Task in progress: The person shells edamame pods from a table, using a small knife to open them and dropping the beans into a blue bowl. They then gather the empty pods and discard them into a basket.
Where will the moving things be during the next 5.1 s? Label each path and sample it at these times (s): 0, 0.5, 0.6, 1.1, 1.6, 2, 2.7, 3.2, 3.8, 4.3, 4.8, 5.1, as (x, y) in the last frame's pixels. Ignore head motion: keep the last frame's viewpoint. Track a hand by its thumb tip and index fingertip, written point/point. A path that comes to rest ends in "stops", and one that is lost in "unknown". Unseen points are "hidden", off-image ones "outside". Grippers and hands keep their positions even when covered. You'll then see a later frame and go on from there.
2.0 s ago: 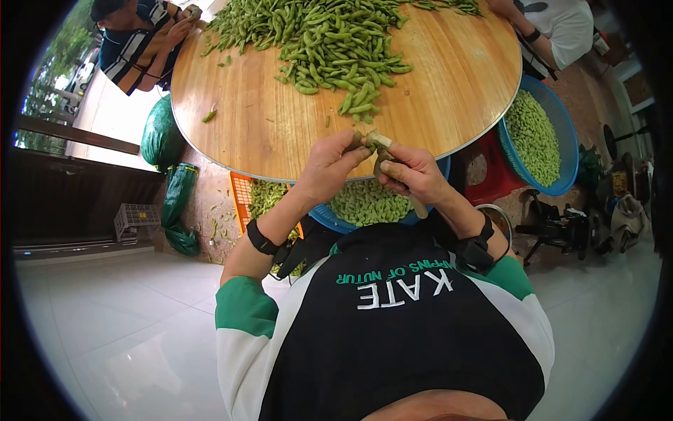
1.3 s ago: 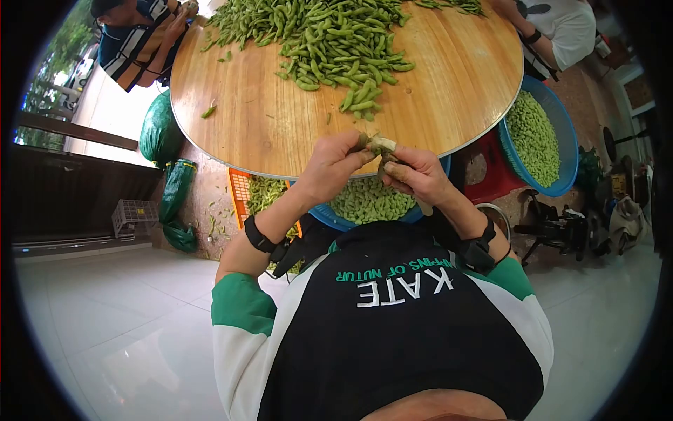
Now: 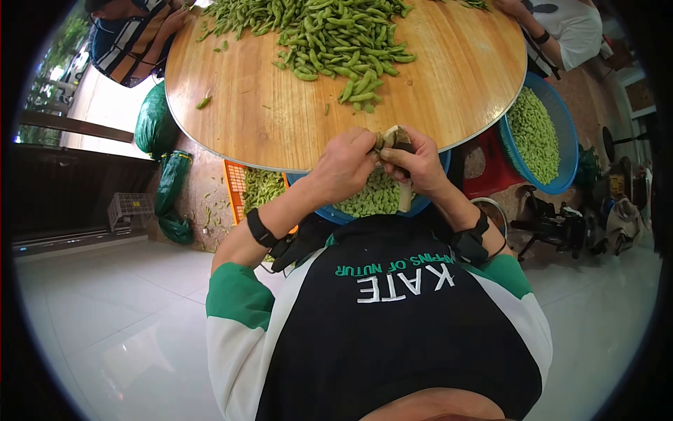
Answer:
small knife with cream handle: (405, 179) (411, 177) (411, 178) (416, 179) (411, 177) (405, 178) (412, 194) (415, 186) (413, 184) (414, 188) (412, 185) (409, 158)
green edamame pod: (379, 151) (382, 159) (382, 159) (385, 163) (377, 161) (375, 153) hidden hidden hidden hidden hidden hidden
green edamame pod: hidden hidden hidden hidden hidden hidden hidden (335, 87) (379, 126) (382, 128) (383, 127) (382, 138)
left hand: (373, 156)/(370, 151) (379, 158)/(382, 158) (378, 157)/(381, 156) (383, 164)/(384, 161) (367, 161)/(362, 160) (367, 162)/(363, 153) (293, 164)/(290, 162) (340, 93)/(336, 87) (373, 138)/(377, 130) (371, 133)/(381, 129) (372, 130)/(378, 138) (376, 148)/(376, 148)
right hand: (386, 153)/(387, 147) (390, 162)/(388, 155) (391, 162)/(388, 156) (396, 162)/(392, 159) (387, 161)/(386, 154) (383, 157)/(380, 156) (387, 180)/(382, 177) (406, 146)/(390, 138) (397, 144)/(379, 131) (400, 138)/(384, 131) (397, 141)/(385, 134) (389, 145)/(394, 129)

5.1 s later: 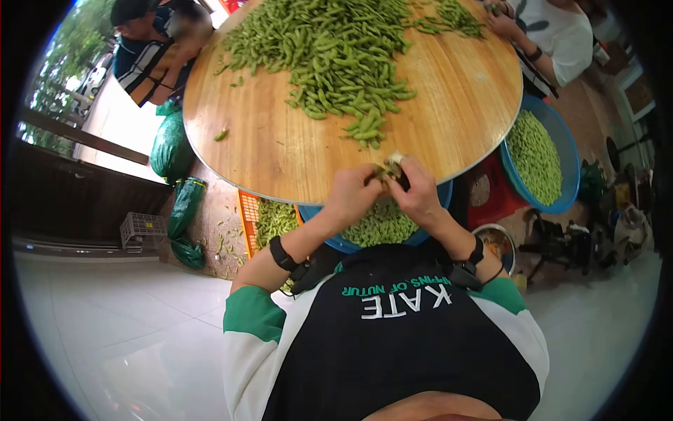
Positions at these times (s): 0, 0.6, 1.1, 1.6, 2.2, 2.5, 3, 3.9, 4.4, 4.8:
small knife with cream handle: (408, 189) (406, 201) (419, 207) (415, 207) (416, 211) (419, 214) (409, 220) (414, 200) (415, 203) (421, 196)
green edamame pod: (384, 173) (345, 212) hidden hidden hidden hidden hidden hidden hidden hidden
green edamame pod: hidden hidden (364, 129) (391, 152) (388, 161) (388, 160) (391, 155) (393, 168) (402, 171) (416, 151)
left hand: (378, 181)/(379, 181) (335, 218)/(337, 211) (363, 138)/(361, 131) (388, 158)/(388, 150) (379, 165)/(382, 161) (383, 161)/(383, 154) (380, 162)/(384, 150) (383, 177)/(383, 169) (368, 178)/(377, 166) (354, 177)/(360, 162)
right hand: (390, 178)/(394, 164) (391, 196)/(393, 186) (397, 189)/(392, 182) (404, 169)/(389, 155) (400, 177)/(385, 164) (407, 166)/(392, 157) (401, 171)/(390, 164) (395, 173)/(395, 170) (403, 176)/(398, 173) (411, 158)/(406, 153)

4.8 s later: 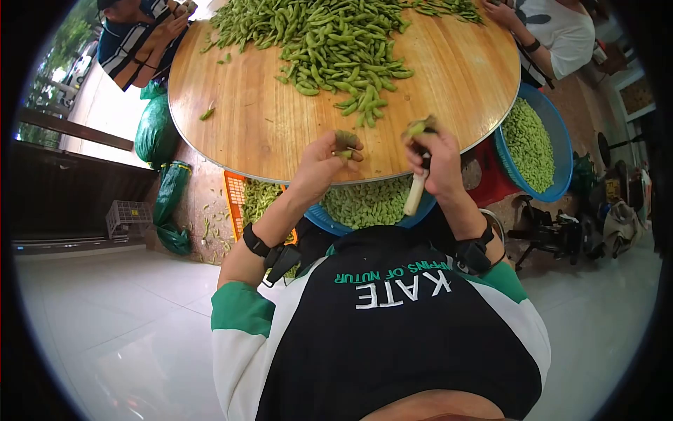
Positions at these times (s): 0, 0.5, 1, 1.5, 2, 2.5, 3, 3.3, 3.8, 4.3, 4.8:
small knife with cream handle: (421, 177) (404, 195) (422, 184) (427, 191) (424, 192) (409, 196) (401, 197) (404, 196) (408, 192) (407, 172) (409, 191)
green edamame pod: (416, 129) hidden hidden hidden hidden hidden (379, 145) (383, 143) (389, 142) (384, 149) hidden
left hand: (349, 155)/(356, 140) (348, 147)/(349, 146) (355, 153)/(357, 139) (381, 212)/(382, 207) (376, 163)/(383, 155) (374, 151)/(376, 138) (374, 148)/(375, 140) (378, 143)/(378, 136) (383, 142)/(387, 141) (377, 146)/(376, 149) (299, 200)/(298, 198)
right hand: (411, 136)/(406, 132) (379, 166)/(372, 161) (416, 141)/(405, 136) (422, 151)/(412, 145) (420, 149)/(408, 142) (392, 164)/(382, 146) (384, 163)/(374, 154) (392, 159)/(378, 153) (398, 156)/(387, 145) (388, 168)/(382, 143) (394, 195)/(383, 171)

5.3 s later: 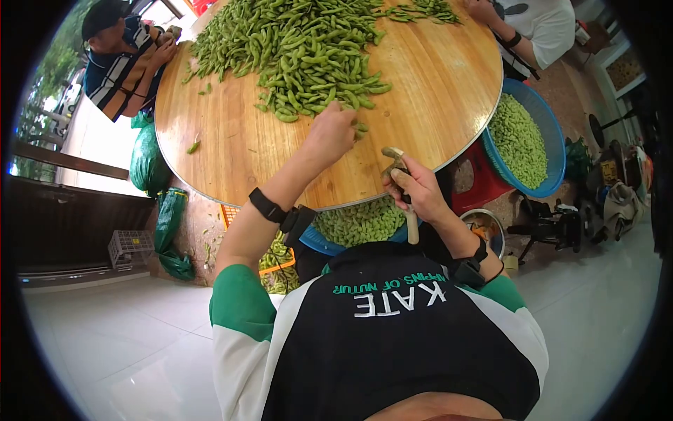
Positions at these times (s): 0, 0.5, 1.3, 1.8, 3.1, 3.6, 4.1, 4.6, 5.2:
small knife with cream handle: (408, 206) (395, 205) (391, 213) (390, 223) (377, 214) (385, 221) (407, 189) stops
green edamame pod: hidden (368, 151) (362, 167) (358, 162) (280, 243) hidden hidden hidden hidden
left hand: (349, 127)/(347, 125) (356, 154)/(360, 156) (350, 160)/(360, 162) (351, 171)/(353, 161) (271, 245)/(270, 244) (303, 216)/(312, 209) (310, 207)/(319, 193) (254, 245)/(253, 244) (316, 109)/(318, 99)
right hand: (395, 172)/(384, 157) (381, 164)/(366, 146) (379, 178)/(361, 160) (374, 174)/(361, 166) (365, 217)/(367, 210) (370, 222)/(362, 212) (396, 152)/(389, 141) (395, 153)/(388, 143) (397, 151)/(387, 137)

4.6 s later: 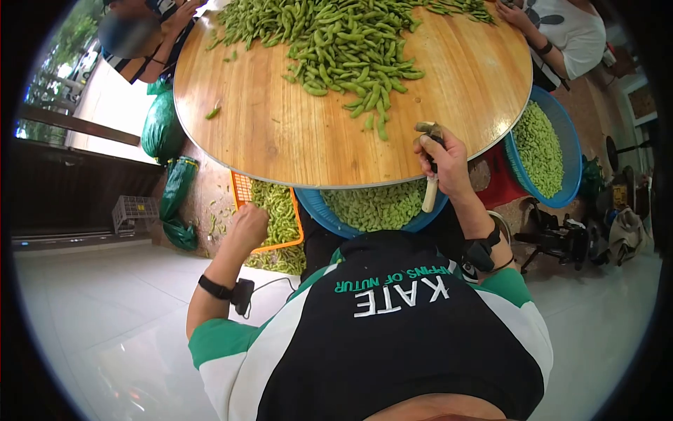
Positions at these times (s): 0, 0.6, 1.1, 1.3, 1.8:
small knife with cream handle: (433, 175) (432, 175) (416, 193) (418, 197) (421, 201)
green edamame pod: hidden (348, 82) (390, 138) (388, 136) (396, 140)
left hand: (266, 219)/(265, 218) (349, 86)/(352, 76) (379, 144)/(381, 142) stops
right hand: (426, 139)/(419, 129) (428, 138)/(419, 123) (404, 149)/(386, 137) (406, 154)/(388, 141) (409, 154)/(388, 137)

